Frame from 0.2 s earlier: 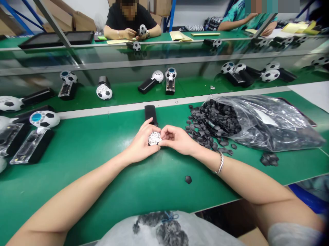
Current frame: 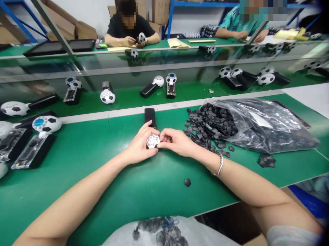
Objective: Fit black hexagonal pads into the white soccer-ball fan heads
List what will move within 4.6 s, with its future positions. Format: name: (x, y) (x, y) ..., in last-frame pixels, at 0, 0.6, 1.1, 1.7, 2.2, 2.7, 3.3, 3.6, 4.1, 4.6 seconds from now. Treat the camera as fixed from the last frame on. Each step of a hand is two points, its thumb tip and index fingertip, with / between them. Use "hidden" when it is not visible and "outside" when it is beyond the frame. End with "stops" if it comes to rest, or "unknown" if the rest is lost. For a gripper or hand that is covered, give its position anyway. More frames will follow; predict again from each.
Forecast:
soccer-ball fan with black handle: (152, 130) (154, 129) (159, 134) (161, 133) (163, 133) (164, 133) (164, 133) (156, 134) (146, 86) (156, 88)
soccer-ball fan with black handle: (38, 140) (38, 140) (38, 140) (38, 140) (38, 140) (38, 140) (38, 140) (38, 140) (38, 140) (77, 136)
black hexagonal pad: hidden hidden (163, 137) (157, 146) (158, 144) (158, 145) (158, 145) hidden hidden hidden
left hand: (158, 149)/(160, 136) (153, 145)/(155, 131) (155, 150)/(159, 136) (155, 150)/(160, 137) (158, 147)/(158, 134) (158, 147)/(158, 136) (157, 147)/(159, 137) (147, 145)/(145, 131) (47, 154)/(13, 145) (75, 148)/(72, 138)
right hand: (160, 146)/(164, 142) (177, 134)/(170, 134) (168, 138)/(164, 139) (159, 144)/(159, 145) (159, 143)/(161, 143) (159, 143)/(160, 143) (158, 143)/(161, 142) (160, 144)/(155, 126) (144, 97)/(150, 91) (169, 144)/(164, 137)

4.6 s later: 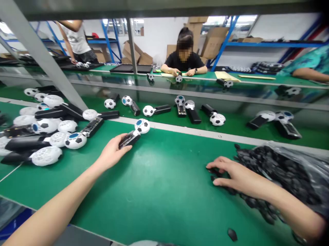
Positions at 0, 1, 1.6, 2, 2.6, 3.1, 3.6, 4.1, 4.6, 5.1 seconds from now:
soccer-ball fan with black handle: (134, 135) (193, 167) (192, 163) (191, 163) (193, 162) (193, 163) (192, 162) (192, 162) (193, 162) (191, 156)
black hexagonal pad: hidden (215, 164) (207, 172) (205, 172) (204, 171) (205, 170) (207, 172) (204, 169) (202, 169) (192, 166)
left hand: (130, 144)/(128, 135) (185, 175)/(190, 156) (201, 176)/(204, 156) (200, 173)/(204, 156) (200, 172)/(202, 156) (202, 171)/(202, 156) (198, 171)/(201, 153) (199, 170)/(202, 154) (197, 170)/(202, 154) (185, 157)/(205, 156)
right hand: (211, 175)/(205, 165) (219, 165)/(217, 166) (207, 173)/(211, 172) (209, 174)/(205, 172) (206, 172)/(207, 157) (206, 170)/(204, 160) (210, 174)/(208, 174) (206, 169)/(210, 167) (210, 174)/(212, 165) (216, 172)/(213, 171)

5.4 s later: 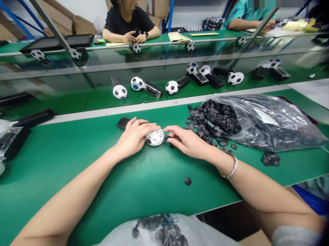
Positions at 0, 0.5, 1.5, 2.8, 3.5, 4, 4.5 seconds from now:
soccer-ball fan with black handle: (144, 133) (144, 133) (143, 132) (151, 130) stops
black hexagonal pad: (168, 139) (161, 143) (158, 143) hidden hidden hidden hidden
left hand: (143, 134)/(160, 129) (157, 148)/(160, 128) (159, 146)/(159, 128) (158, 150)/(163, 133) (155, 149)/(160, 135) stops
right hand: (169, 140)/(165, 137) (164, 143)/(164, 144) (159, 143)/(164, 139) (168, 142)/(166, 142) (182, 127)/(182, 128) (184, 94)/(188, 92) (183, 87)/(186, 88)

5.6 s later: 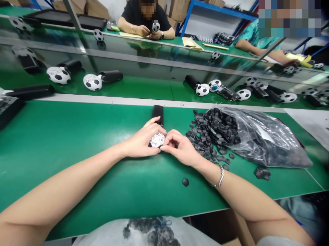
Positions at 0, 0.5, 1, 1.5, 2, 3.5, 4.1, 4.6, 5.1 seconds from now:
soccer-ball fan with black handle: (157, 128) (155, 128) (157, 130) (164, 133) stops
black hexagonal pad: (160, 148) (162, 146) (153, 146) hidden hidden hidden hidden hidden hidden
black hexagonal pad: hidden hidden hidden (168, 144) (163, 145) (163, 144) stops
right hand: (161, 148)/(166, 147) (170, 142)/(176, 140) (182, 140)/(180, 139) (172, 145)/(167, 146) (170, 143)/(164, 146) (164, 141)/(166, 140) (165, 142)/(161, 143) (164, 143)/(165, 143) (162, 143)/(167, 143)

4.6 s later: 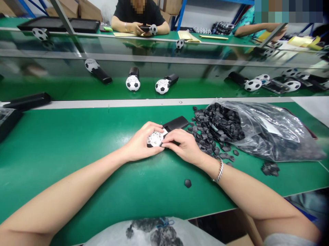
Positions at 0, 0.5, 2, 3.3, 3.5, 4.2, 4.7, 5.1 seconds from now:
soccer-ball fan with black handle: (165, 133) (165, 132) (153, 131) (165, 77) stops
soccer-ball fan with black handle: (19, 103) (19, 103) (19, 103) (6, 104) (51, 106) (125, 141) (147, 136) (152, 147)
black hexagonal pad: (162, 144) (161, 144) (146, 131) hidden hidden hidden hidden hidden
left hand: (163, 149)/(164, 134) (161, 146)/(164, 134) (150, 134)/(150, 123) (44, 104)/(42, 97) (66, 115)/(75, 105) (120, 144)/(120, 125) (140, 142)/(155, 128) (149, 164)/(154, 143)
right hand: (162, 144)/(164, 144) (161, 144)/(166, 144) (168, 142)/(165, 123) unknown

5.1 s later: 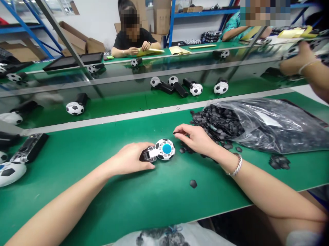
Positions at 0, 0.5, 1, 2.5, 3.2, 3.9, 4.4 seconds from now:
soccer-ball fan with black handle: (155, 152) (156, 149) (155, 144) (153, 138) stops
black hexagonal pad: (174, 133) (175, 137) (166, 150) (157, 148) hidden hidden hidden
black hexagonal pad: hidden hidden hidden (177, 144) (171, 144) (168, 147) (167, 148)
left hand: (155, 167)/(157, 148) (156, 160)/(156, 145) (163, 152)/(166, 132) (151, 144)/(165, 133) (169, 145)/(169, 145) (168, 155)/(164, 135) (167, 152)/(164, 135)
right hand: (176, 134)/(174, 134) (176, 136)/(176, 137) (168, 151)/(171, 150) (175, 148)/(174, 144) (173, 143)/(166, 144) (170, 146)/(171, 147) (169, 148)/(167, 146)

